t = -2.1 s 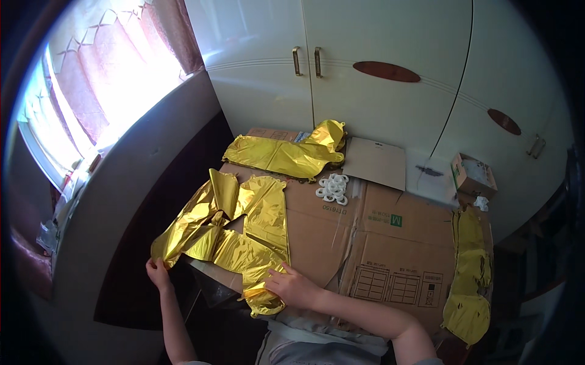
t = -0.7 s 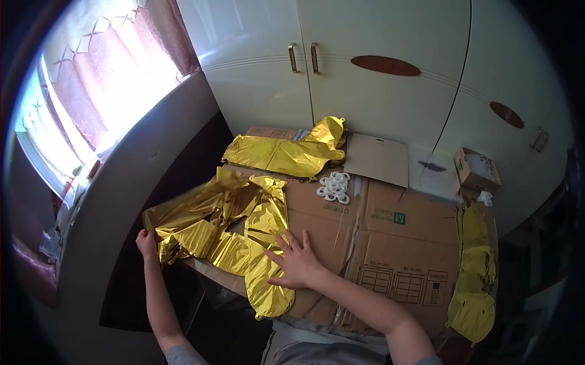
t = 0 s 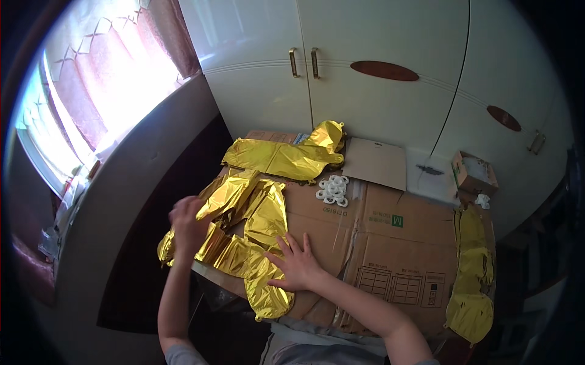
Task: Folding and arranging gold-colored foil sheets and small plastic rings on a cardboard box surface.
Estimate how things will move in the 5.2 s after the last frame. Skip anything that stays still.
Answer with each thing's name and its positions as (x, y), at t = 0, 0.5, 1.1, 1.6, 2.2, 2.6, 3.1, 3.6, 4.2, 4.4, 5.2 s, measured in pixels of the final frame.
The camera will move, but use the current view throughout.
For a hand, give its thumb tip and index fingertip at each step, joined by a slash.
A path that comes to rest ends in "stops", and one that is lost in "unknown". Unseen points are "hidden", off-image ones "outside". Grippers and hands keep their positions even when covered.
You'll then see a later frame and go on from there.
gold foil balloon sheet: (219, 198) (209, 202) (205, 209) (205, 209) (205, 209) hidden hidden hidden hidden hidden hidden
gold foil balloon sheet: (261, 240) (261, 240) (261, 240) (261, 240) (260, 248) (228, 213) (206, 211) stops
gold foil balloon sheet: hidden hidden hidden hidden hidden (272, 243) (272, 243) (272, 243) (272, 243) (272, 243) (261, 248)
left hand: (208, 215)/(202, 204) (252, 197)/(249, 187) (253, 230)/(249, 215) (272, 309)/(267, 282) (235, 260)/(236, 262) (183, 222)/(185, 225) (166, 249)/(169, 252) (215, 270)/(212, 259) (268, 308)/(268, 290) (268, 301)/(268, 290) (262, 302)/(264, 291)
right hand: (271, 281)/(269, 251) (271, 280)/(271, 249) (278, 296)/(267, 264) (274, 279)/(268, 264) (278, 279)/(280, 261) (275, 279)/(274, 253) (275, 280)/(275, 252) (276, 297)/(265, 267) (273, 280)/(267, 266) (275, 288)/(268, 268) (273, 300)/(275, 295)

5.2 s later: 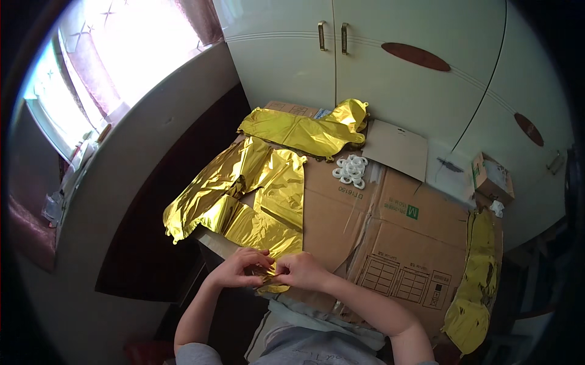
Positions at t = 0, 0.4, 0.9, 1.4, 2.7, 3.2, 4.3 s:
gold foil balloon sheet: (273, 222) (276, 221) (240, 180) (219, 179) (238, 167) (239, 170) (204, 194)
left hand: (264, 279)/(268, 267) (256, 257)/(259, 254) (183, 187)/(185, 187) (162, 215)/(162, 219) (205, 158)/(199, 161) (203, 160)/(199, 165) (257, 266)/(255, 255)
right hand: (276, 278)/(279, 273) (280, 265)/(279, 255) (276, 275)/(272, 246) (274, 276)/(270, 248) (272, 276)/(269, 248) (267, 251)/(267, 235) (284, 293)/(283, 282)

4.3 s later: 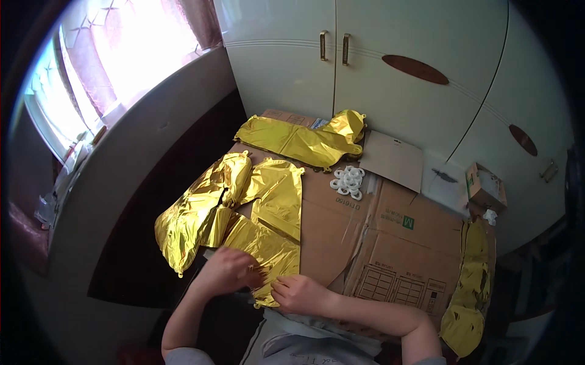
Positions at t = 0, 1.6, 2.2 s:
gold foil balloon sheet: (272, 234) (210, 191) (207, 196)
left hand: (256, 277)/(255, 265) (158, 235)/(156, 239) (253, 290)/(255, 277)
right hand: (282, 302)/(281, 291) (278, 290)/(277, 261) (278, 300)/(284, 297)

